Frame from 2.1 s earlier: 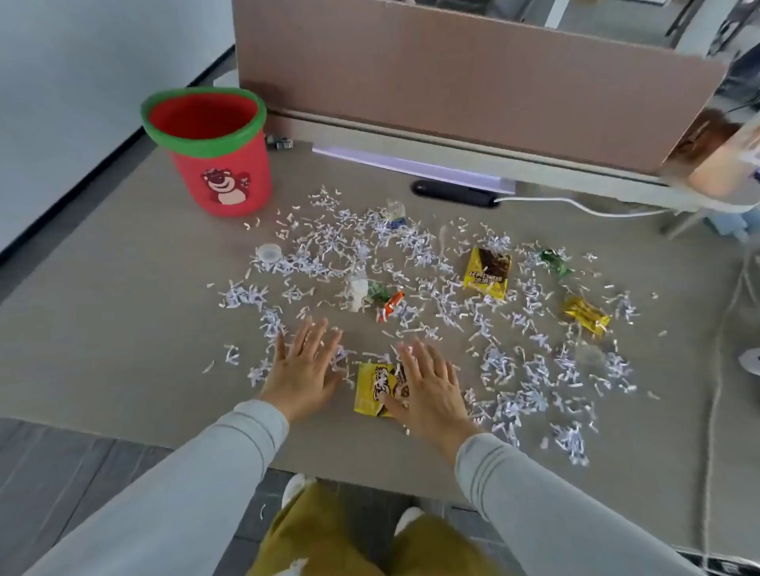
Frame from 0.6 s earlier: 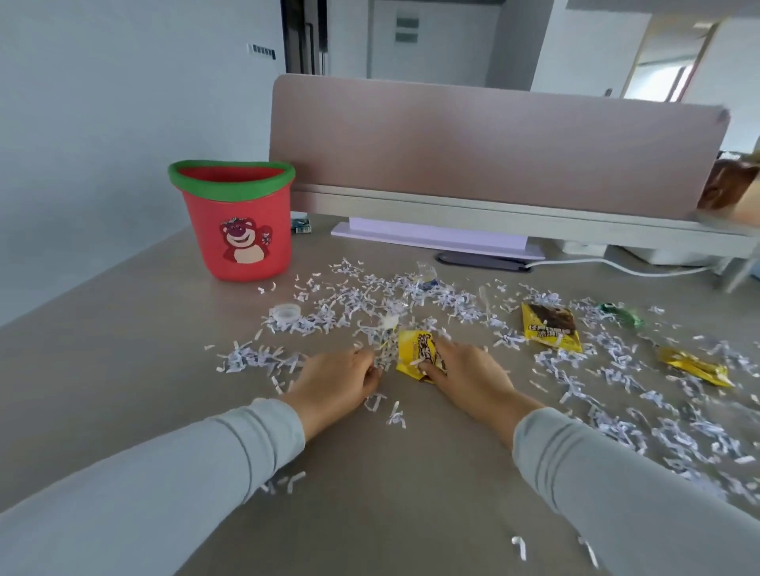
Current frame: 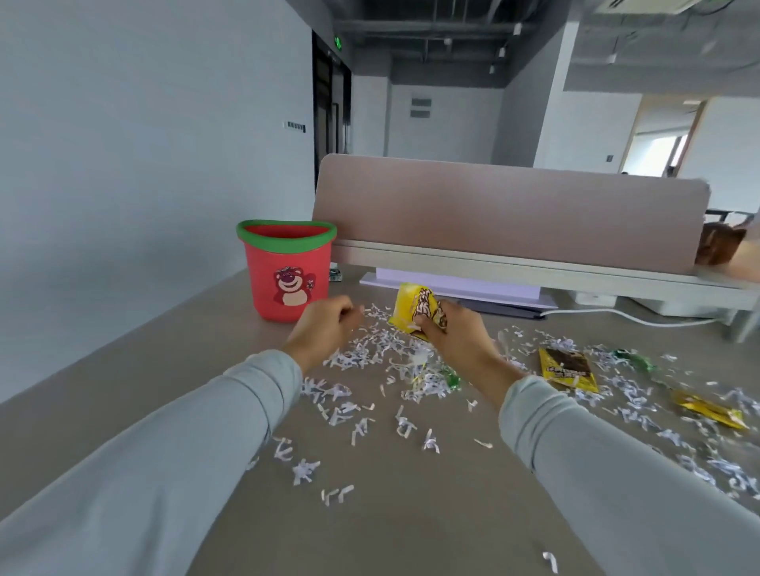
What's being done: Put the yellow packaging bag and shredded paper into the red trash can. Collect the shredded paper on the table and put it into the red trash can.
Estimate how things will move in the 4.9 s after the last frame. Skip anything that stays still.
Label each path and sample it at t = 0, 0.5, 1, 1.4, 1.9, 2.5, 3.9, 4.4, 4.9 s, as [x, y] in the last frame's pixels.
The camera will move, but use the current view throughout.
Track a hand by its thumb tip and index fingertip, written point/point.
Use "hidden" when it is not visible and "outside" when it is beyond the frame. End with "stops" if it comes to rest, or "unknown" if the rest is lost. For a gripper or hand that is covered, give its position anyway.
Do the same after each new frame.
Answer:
red trash can with green rim: [289, 271] [289, 271] [289, 271] [289, 271] [287, 270] [159, 310] [110, 326] stops
yellow snack bag: [417, 309] [348, 230] [346, 219] [344, 218] [319, 211] [149, 196] hidden hidden hidden
left hand: [360, 307]/[345, 327] [306, 191]/[297, 212] [313, 212]/[309, 225] [305, 211]/[299, 218] [263, 268]/[260, 250] [104, 290]/[109, 277] [240, 316]/[238, 292] [348, 490]/[334, 397] [403, 429]/[390, 377]
right hand: [418, 312]/[432, 323] [350, 234]/[359, 246] [348, 222]/[358, 231] [345, 222]/[355, 232] [323, 218]/[334, 227] [149, 198]/[170, 210] [274, 279]/[274, 253] [386, 382]/[386, 342] [490, 454]/[494, 400]

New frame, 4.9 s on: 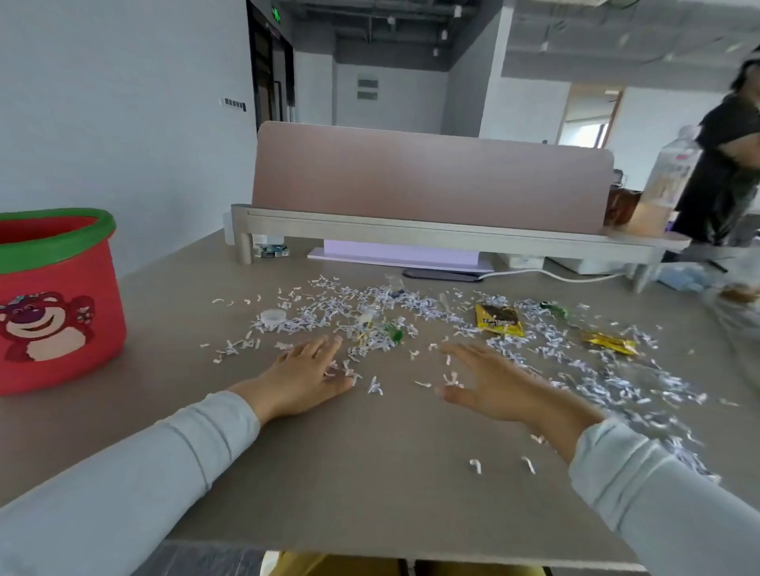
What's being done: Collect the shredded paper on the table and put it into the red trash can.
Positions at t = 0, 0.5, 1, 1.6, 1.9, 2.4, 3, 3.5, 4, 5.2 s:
handful of shredded paper: hidden hidden hidden [451, 354] [454, 334] [464, 346] [452, 348] [468, 345] [470, 341] [16, 179]
handful of shredded paper: [617, 392] [617, 392] [617, 392] [617, 392] [580, 375] [548, 347] [564, 370] [546, 366] [521, 347] [124, 156]
left hand: [353, 378]/[340, 334] [401, 376]/[388, 333] [471, 395]/[453, 341] [531, 445]/[512, 364] [510, 384]/[491, 329] [487, 364]/[471, 338] [560, 477]/[549, 389] [493, 372]/[477, 330] [478, 346]/[463, 347] [27, 159]/[19, 189]
right hand: [432, 389]/[436, 344] [462, 395]/[477, 364] [539, 407]/[580, 382] [611, 411]/[656, 397] [529, 436]/[557, 367] [522, 377]/[528, 343] [628, 480]/[614, 399] [524, 381]/[542, 337] [509, 348]/[517, 353] [84, 137]/[105, 156]

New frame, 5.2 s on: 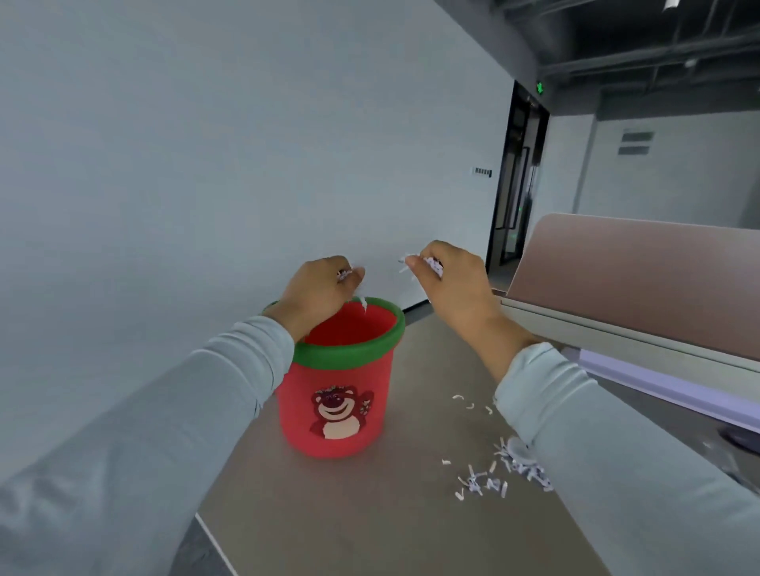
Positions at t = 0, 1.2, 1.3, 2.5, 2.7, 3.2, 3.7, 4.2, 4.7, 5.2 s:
clear plastic cap: [520, 446] [520, 446] [520, 446] [520, 446] [520, 446] [548, 427] hidden hidden hidden hidden
handful of shredded paper: hidden hidden hidden [607, 459] [607, 459] [619, 444] [615, 462] [560, 347] [414, 270] [344, 323]
left hand: [362, 265]/[350, 288] [308, 288]/[302, 295] [310, 288]/[304, 294] [537, 481]/[509, 396] [551, 469]/[531, 394] [576, 442]/[577, 415] [571, 458]/[555, 454] [504, 369]/[488, 367] [365, 314]/[344, 306] [295, 277]/[287, 292]
right hand: [407, 254]/[416, 269] [332, 299]/[342, 305] [336, 290]/[347, 304] [588, 522]/[640, 457] [585, 495]/[632, 439] [607, 455]/[621, 416] [611, 458]/[621, 467] [540, 341]/[562, 355] [393, 264]/[412, 278] [321, 295]/[320, 286]

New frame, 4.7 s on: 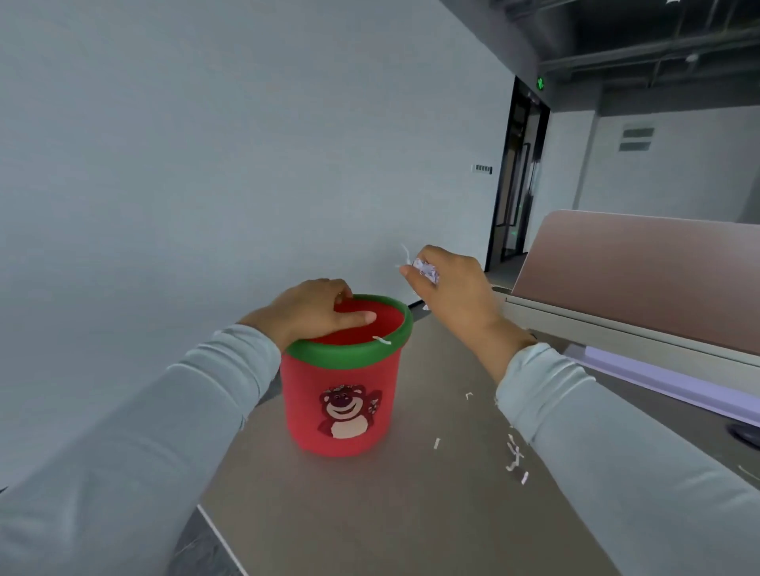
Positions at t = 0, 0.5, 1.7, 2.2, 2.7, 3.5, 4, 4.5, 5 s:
handful of shredded paper: [424, 268] [352, 322] hidden hidden hidden hidden hidden hidden hidden
handful of shredded paper: hidden hidden hidden hidden [601, 451] [597, 422] [622, 479] [744, 567] [684, 492]
left hand: [374, 313]/[351, 305] [303, 276]/[295, 291] [372, 327]/[334, 359] [421, 362]/[414, 336] [482, 461]/[465, 408] [542, 425]/[539, 384] [604, 493]/[592, 432] [655, 558]/[619, 453] [636, 463]/[616, 403]
right hand: [402, 263]/[421, 277] [329, 294]/[328, 285] [431, 311]/[420, 309] [481, 370]/[472, 365] [497, 481]/[526, 422] [558, 411]/[571, 388] [628, 480]/[615, 450] outside/[721, 505] [651, 484]/[692, 443]

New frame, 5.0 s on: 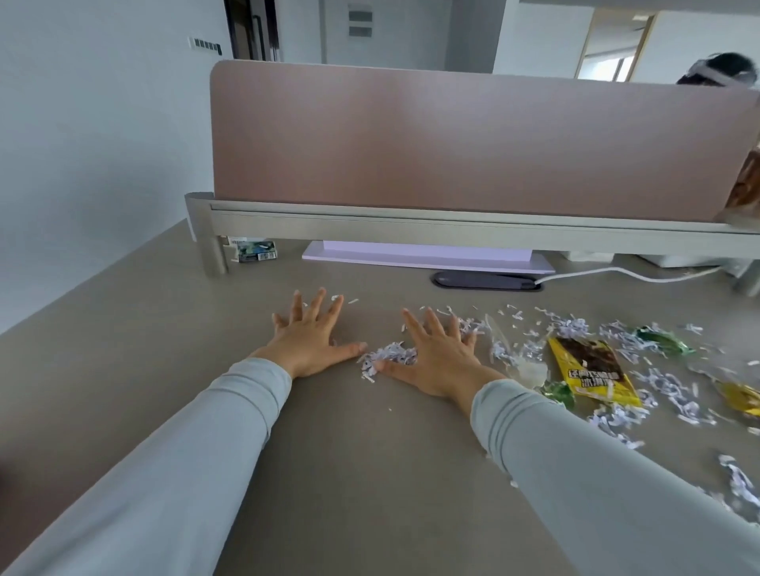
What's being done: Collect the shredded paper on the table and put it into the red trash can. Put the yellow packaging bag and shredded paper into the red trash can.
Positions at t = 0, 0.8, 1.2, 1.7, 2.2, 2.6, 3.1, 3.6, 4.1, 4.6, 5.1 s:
handful of shredded paper: [375, 361] [365, 364] [394, 359] [321, 340] outside outside hidden hidden hidden hidden hidden
handful of shredded paper: [401, 355] [402, 369] [466, 346] [374, 305] outside outside hidden hidden hidden hidden hidden
left hand: [364, 348]/[343, 294] [388, 376]/[368, 347] [410, 362]/[391, 359] [320, 354]/[299, 380] outside outside outside outside [148, 491]/[102, 436] [470, 433]/[426, 369] [664, 552]/[586, 403]
right hand: [374, 365]/[404, 307] [401, 368]/[415, 368] [456, 340]/[465, 348] [360, 301]/[376, 309] outside outside outside outside [237, 412]/[228, 373] [545, 391]/[524, 362] [739, 503]/[747, 442]

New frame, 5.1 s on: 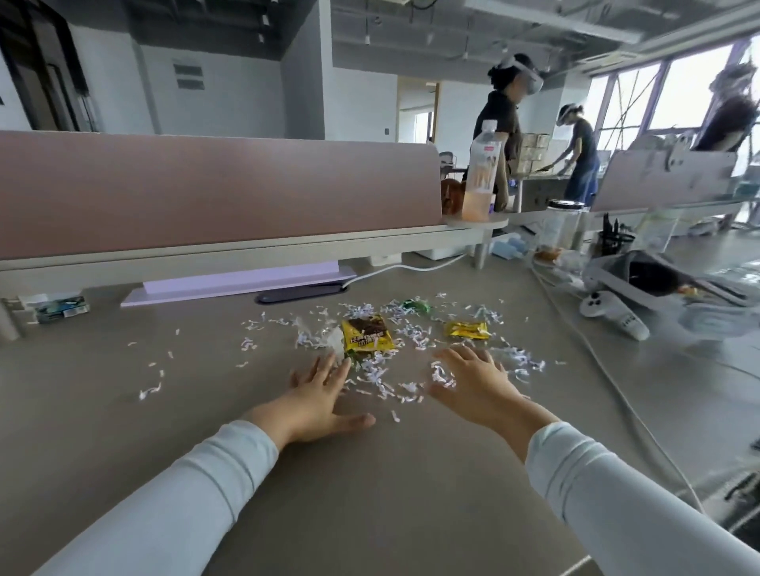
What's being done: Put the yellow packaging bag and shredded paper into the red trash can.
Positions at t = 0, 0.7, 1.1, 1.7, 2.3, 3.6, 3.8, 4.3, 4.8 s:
small yellow wrapper: [469, 330] [469, 330] [469, 330] [458, 329] [447, 352] outside outside outside hidden
yellow and brown snack bag: [367, 334] [372, 329] [372, 328] [378, 333] [383, 336] hidden hidden hidden hidden
handful of shredded paper: [370, 374] [383, 365] [387, 356] [391, 357] [390, 357] outside outside hidden hidden
left hand: [377, 420]/[349, 353] [410, 378]/[390, 329] [415, 367]/[387, 323] [414, 357]/[390, 318] [405, 353]/[387, 353] outside outside outside unknown
right hand: [424, 381]/[433, 347] [445, 358]/[471, 322] [461, 354]/[492, 321] [430, 365]/[454, 308] [430, 347]/[439, 341] outside outside outside outside

